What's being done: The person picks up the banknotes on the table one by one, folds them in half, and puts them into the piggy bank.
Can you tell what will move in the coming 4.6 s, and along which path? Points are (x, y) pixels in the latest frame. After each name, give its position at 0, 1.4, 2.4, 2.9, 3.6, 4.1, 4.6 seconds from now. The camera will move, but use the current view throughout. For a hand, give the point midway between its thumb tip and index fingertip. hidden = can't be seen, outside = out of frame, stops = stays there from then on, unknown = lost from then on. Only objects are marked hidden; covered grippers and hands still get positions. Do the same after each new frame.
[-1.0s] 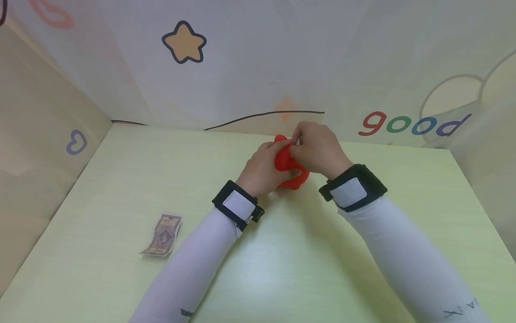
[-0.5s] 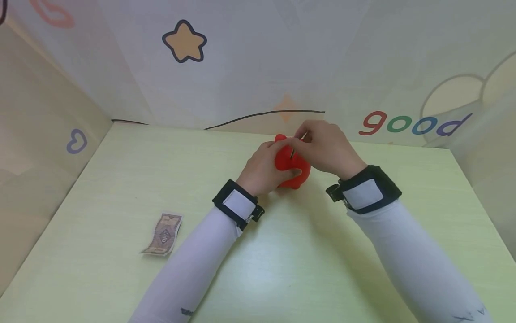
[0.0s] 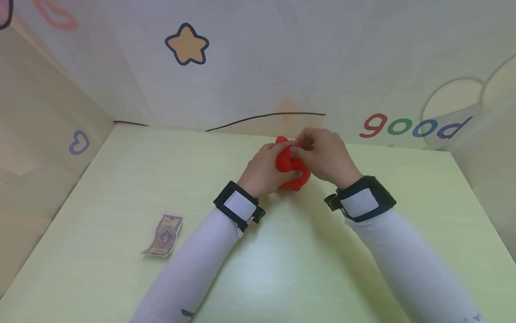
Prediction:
left hand: (297, 160) (296, 159) (296, 160) (296, 160) (277, 160) (211, 185) (172, 214)
right hand: (295, 151) (296, 155) (306, 151) (303, 153) (280, 159) (230, 198) (195, 224)

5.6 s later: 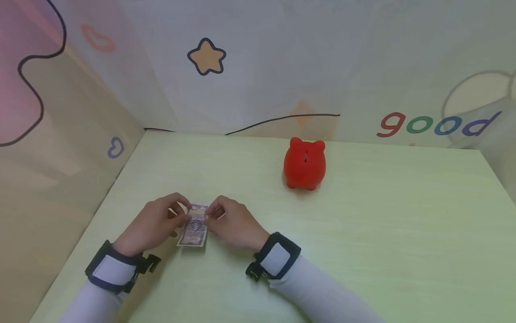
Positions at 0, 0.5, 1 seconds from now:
pinkish-brown banknote: (195, 226) (216, 202) (259, 176)
left hand: (198, 210) (217, 188) (253, 167)
right hand: (215, 214) (233, 192) (270, 171)

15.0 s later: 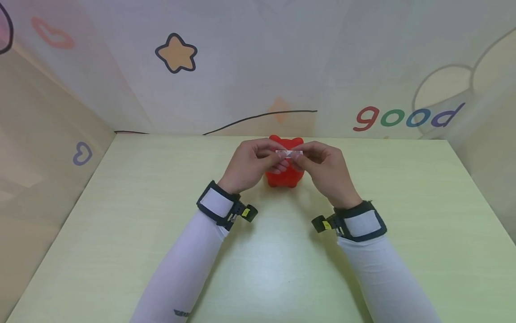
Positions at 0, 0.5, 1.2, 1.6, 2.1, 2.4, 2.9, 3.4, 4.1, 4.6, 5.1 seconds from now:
left hand: (288, 156) (289, 158) (288, 158) (289, 159) (289, 160) (289, 161) (290, 158) (279, 145) (288, 159) stops

